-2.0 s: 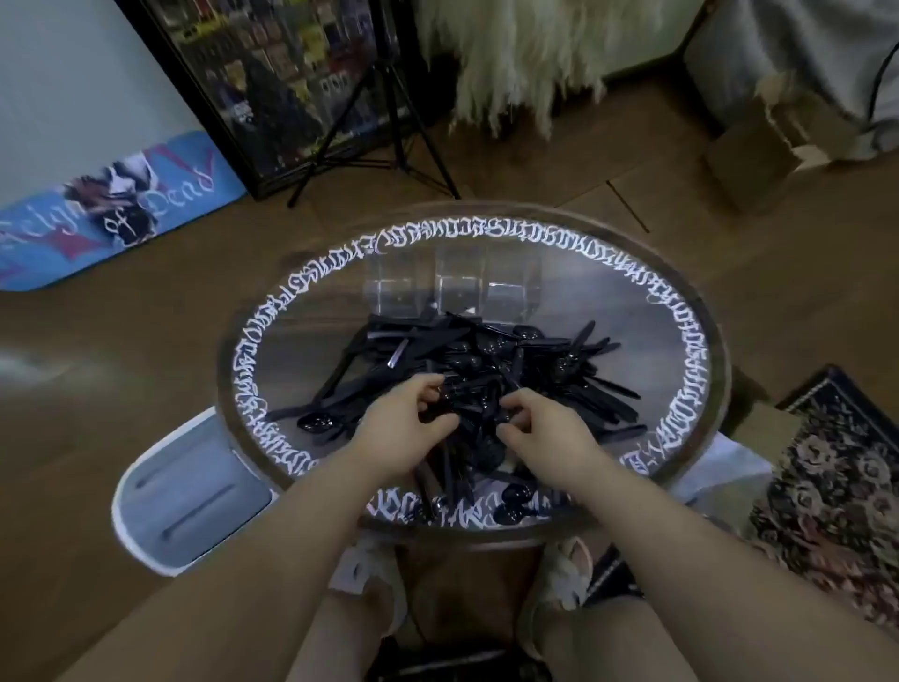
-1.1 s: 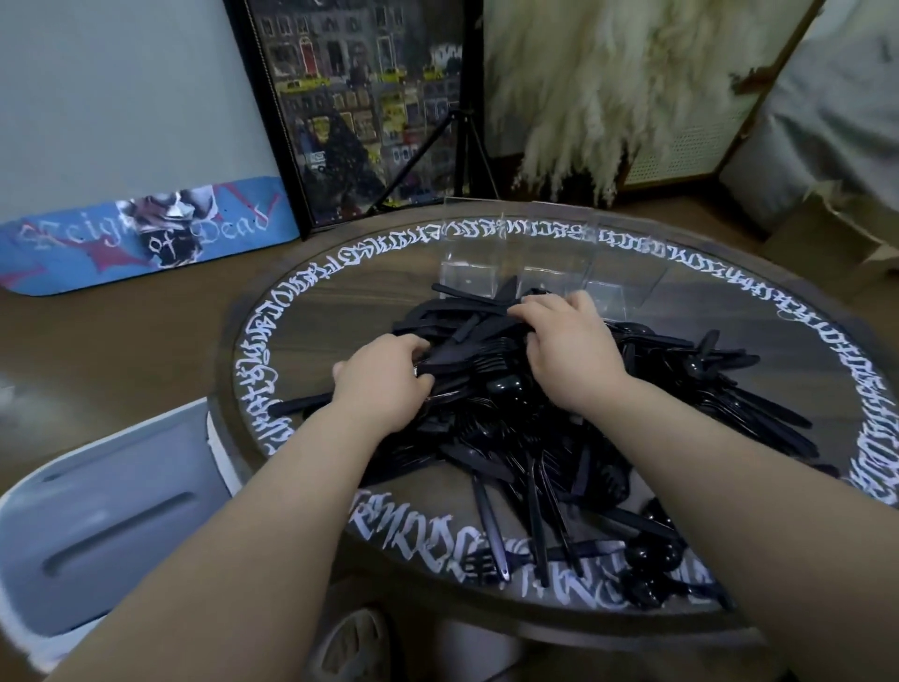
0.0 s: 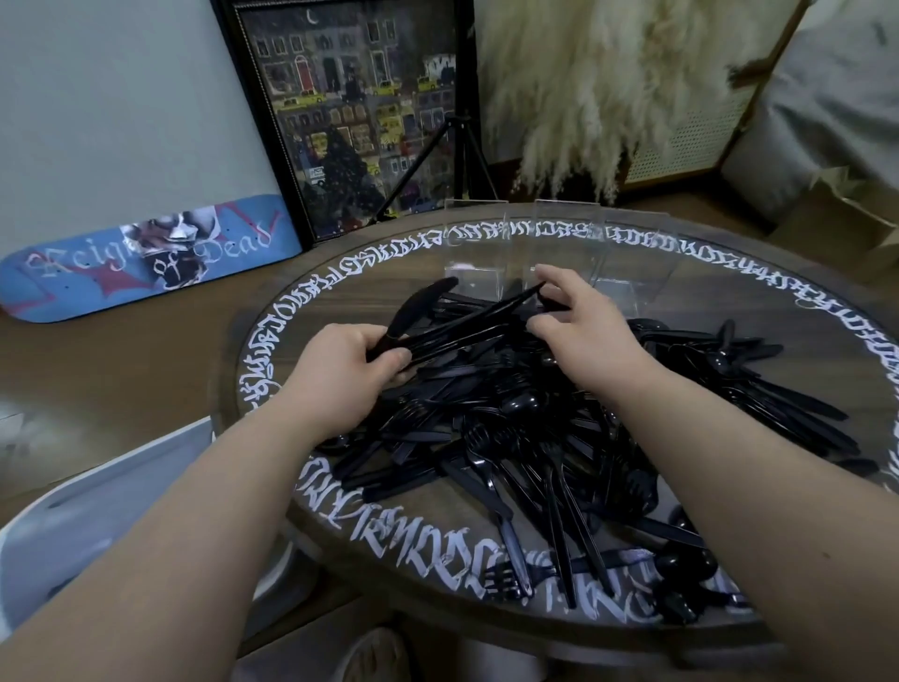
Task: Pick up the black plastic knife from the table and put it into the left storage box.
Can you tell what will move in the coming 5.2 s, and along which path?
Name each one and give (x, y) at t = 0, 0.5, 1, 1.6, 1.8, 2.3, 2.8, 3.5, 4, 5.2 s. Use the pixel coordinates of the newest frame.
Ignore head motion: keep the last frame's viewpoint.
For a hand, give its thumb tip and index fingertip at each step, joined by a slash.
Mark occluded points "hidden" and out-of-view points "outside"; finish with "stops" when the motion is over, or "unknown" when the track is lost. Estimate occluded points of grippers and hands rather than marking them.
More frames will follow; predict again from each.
bunch of black plastic knives: (452, 326) (499, 321) (543, 330) (540, 330) (539, 333) (538, 323) (573, 330) (583, 359) (581, 347) (581, 343)
left hand: (402, 349)/(411, 362) (451, 343)/(461, 354) (509, 340)/(519, 352) (500, 341)/(509, 356) (496, 341)/(502, 358) (466, 323)/(472, 349) (525, 340)/(529, 350) (528, 346)/(541, 370) (552, 351)/(568, 374) (566, 333)/(576, 371)
right hand: (533, 314)/(528, 262) (562, 321)/(562, 309) (609, 311)/(618, 308) (602, 291)/(621, 284) (598, 289)/(602, 284) (650, 300)/(656, 293) (662, 312)/(684, 323) (652, 323)/(666, 334) (630, 308)/(645, 306) (608, 323)/(618, 325)

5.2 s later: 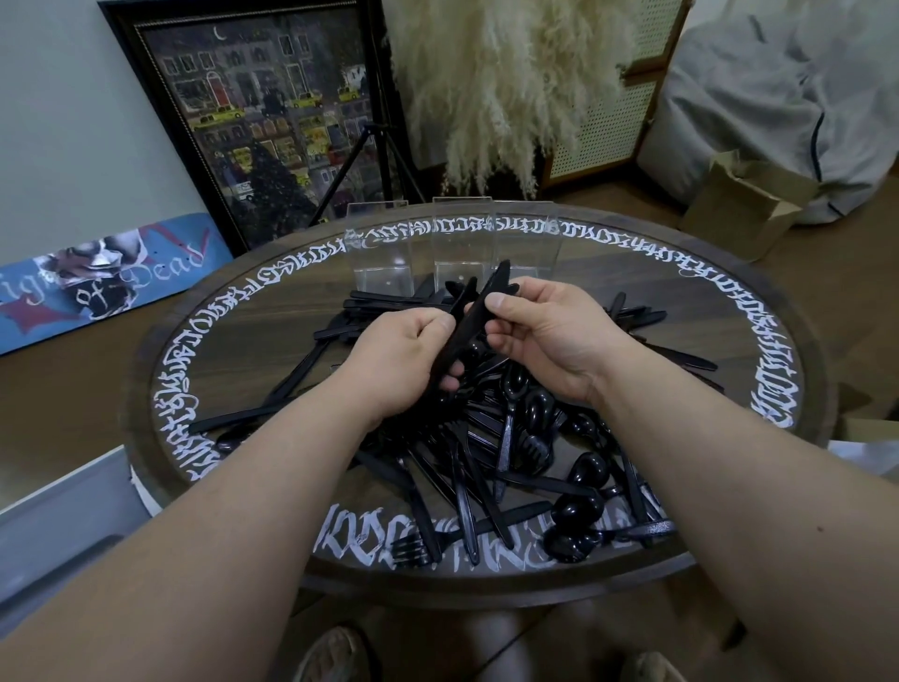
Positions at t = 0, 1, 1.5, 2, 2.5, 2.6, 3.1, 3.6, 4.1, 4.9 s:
bunch of black plastic knives: (466, 323) (478, 320) (488, 300) (444, 159) (364, 221) (358, 231) (361, 241) stops
bunch of black plastic knives: hidden hidden hidden hidden hidden hidden hidden (403, 349) (393, 342) (378, 340)
left hand: (450, 316)/(463, 349) (472, 334)/(459, 331) (459, 317)/(454, 342) (338, 236)/(337, 191) (340, 270)/(354, 229) (338, 275)/(351, 232) (348, 362)/(342, 306) (359, 356)/(366, 332) (366, 363)/(359, 337) (331, 351)/(335, 331)
right hand: (483, 303)/(487, 302) (512, 278)/(514, 286) (511, 257)/(512, 277) (450, 128)/(463, 129) (345, 196)/(359, 185) (348, 206)/(357, 187) (411, 314)/(404, 293) (461, 336)/(442, 327) (429, 328)/(428, 306) (417, 323)/(412, 312)

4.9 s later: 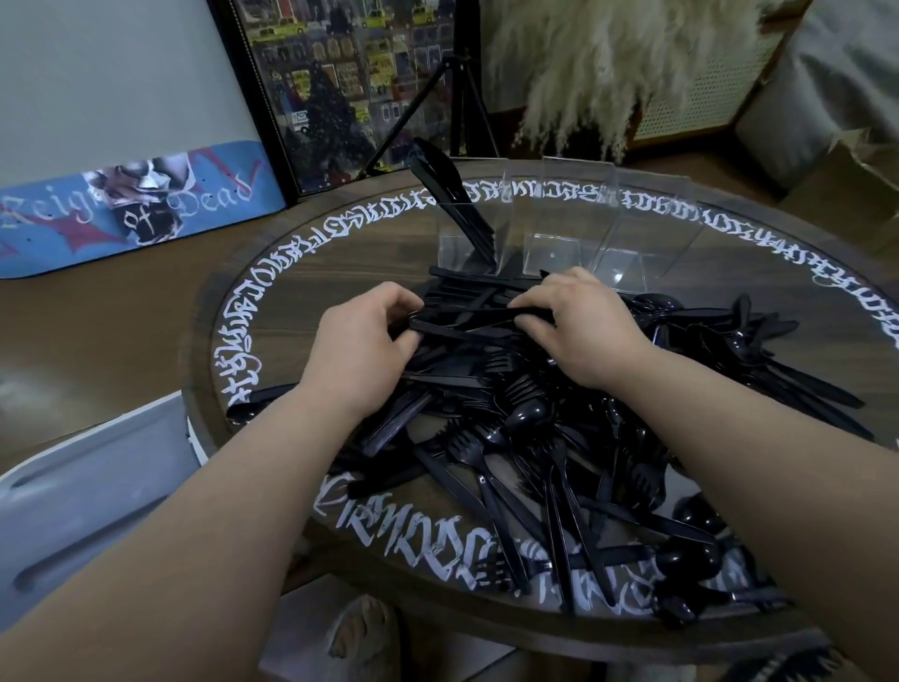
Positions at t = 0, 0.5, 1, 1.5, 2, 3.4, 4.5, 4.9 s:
bunch of black plastic knives: (464, 322) (496, 317) (553, 278) (551, 326) (540, 321) (543, 300) (532, 314) (517, 307)
left hand: (412, 330)/(419, 307) (410, 289)/(419, 288) (480, 302)/(486, 279) (549, 354)/(525, 333) (545, 344)/(508, 321) (494, 325)/(482, 331) (500, 318)/(497, 352) (485, 298)/(501, 326)
right hand: (514, 309)/(505, 294) (578, 330)/(566, 327) (606, 315)/(593, 301) (567, 331)/(548, 311) (552, 334)/(546, 334) (591, 279)/(601, 280) (578, 289)/(581, 288) (581, 292)/(577, 285)

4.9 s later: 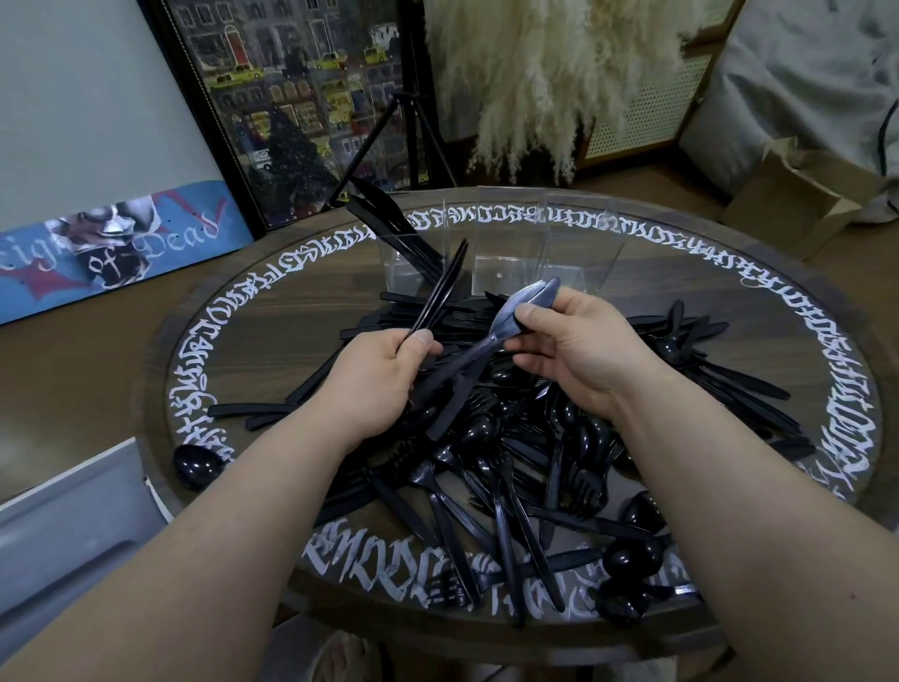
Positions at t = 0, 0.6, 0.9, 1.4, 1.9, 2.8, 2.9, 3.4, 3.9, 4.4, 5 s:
bunch of black plastic knives: (457, 329) (464, 327) (469, 326) (464, 319) (415, 293) (473, 302) (478, 301) (510, 337) (500, 302) (394, 245) (444, 115)
left hand: (425, 323)/(444, 348) (450, 337)/(458, 374) (460, 337)/(461, 365) (456, 329)/(466, 366) (416, 325)/(415, 348) (479, 334)/(475, 360) (489, 344)/(478, 365) (509, 403)/(480, 397) (446, 305)/(454, 316) (374, 270)/(347, 295) (380, 207)/(355, 202)
right hand: (513, 311)/(506, 305) (501, 316)/(496, 302) (490, 323)/(487, 312) (485, 313)/(489, 300) (490, 368)/(484, 356) (488, 309)/(496, 302) (497, 306)/(499, 297) (524, 284)/(529, 287) (546, 248)/(578, 251) (409, 176)/(420, 207) (443, 61)/(448, 56)

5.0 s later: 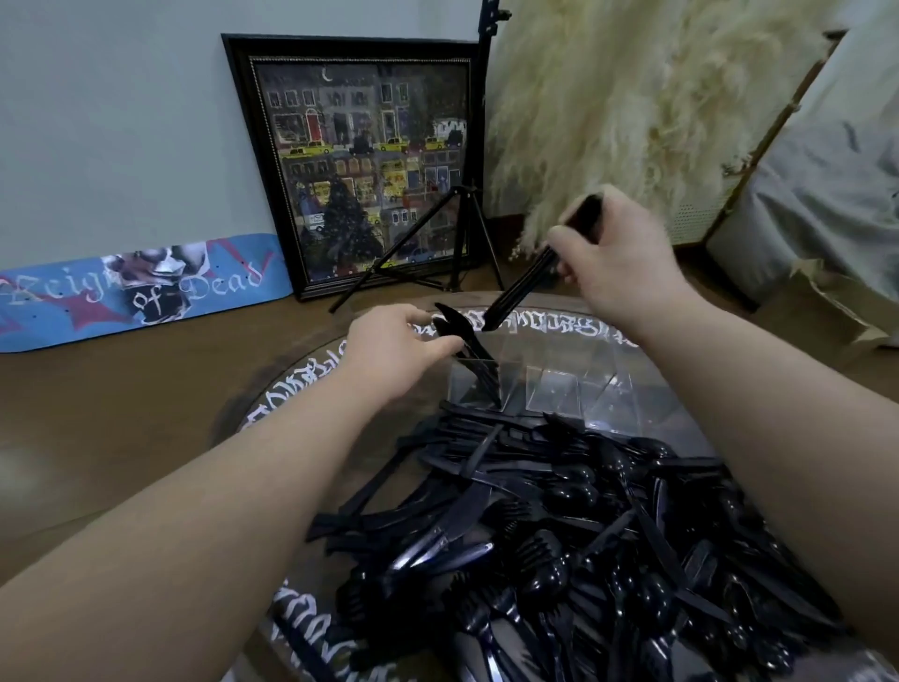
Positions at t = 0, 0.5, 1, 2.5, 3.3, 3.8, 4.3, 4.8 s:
bunch of black plastic knives: (539, 267) (478, 341) (475, 339) stops
left hand: (461, 333)/(432, 317) (454, 308)/(459, 305) (454, 315)/(467, 299) (451, 302)/(445, 261) (551, 537)/(543, 477) (656, 612)/(633, 517) (471, 537)/(460, 488) (407, 567)/(399, 484)
right hand: (550, 228)/(558, 229) (461, 320)/(477, 308) (463, 321)/(474, 305) (482, 295)/(450, 295) (658, 502)/(636, 466) (793, 570)/(780, 556) (614, 538)/(584, 502) (510, 506)/(489, 479)

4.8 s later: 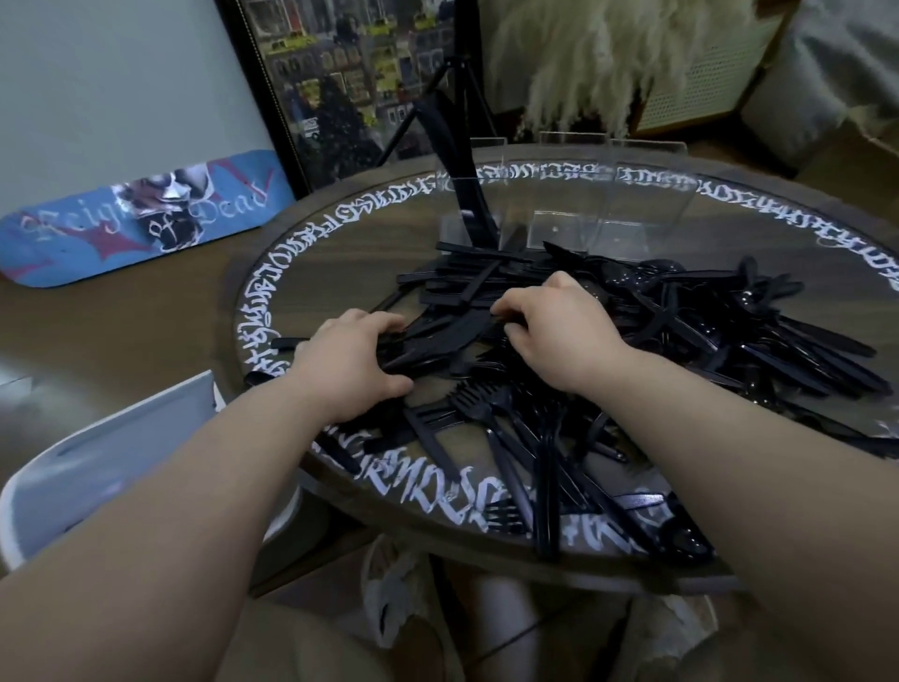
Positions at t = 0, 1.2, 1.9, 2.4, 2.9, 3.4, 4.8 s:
bunch of black plastic knives: (438, 342) (489, 263) (599, 261) (634, 269) (660, 283) (612, 254) (637, 250)
left hand: (414, 382)/(402, 316) (458, 295)/(465, 278) (570, 306)/(585, 291) (564, 276)/(556, 293) (546, 242)/(567, 264) (598, 272)/(582, 303) (588, 290)/(606, 304)
right hand: (508, 315)/(488, 297) (550, 282)/(541, 266) (638, 218)/(624, 229) (665, 227)/(677, 237) (687, 223)/(677, 230) (599, 256)/(614, 263) (652, 244)/(649, 242)

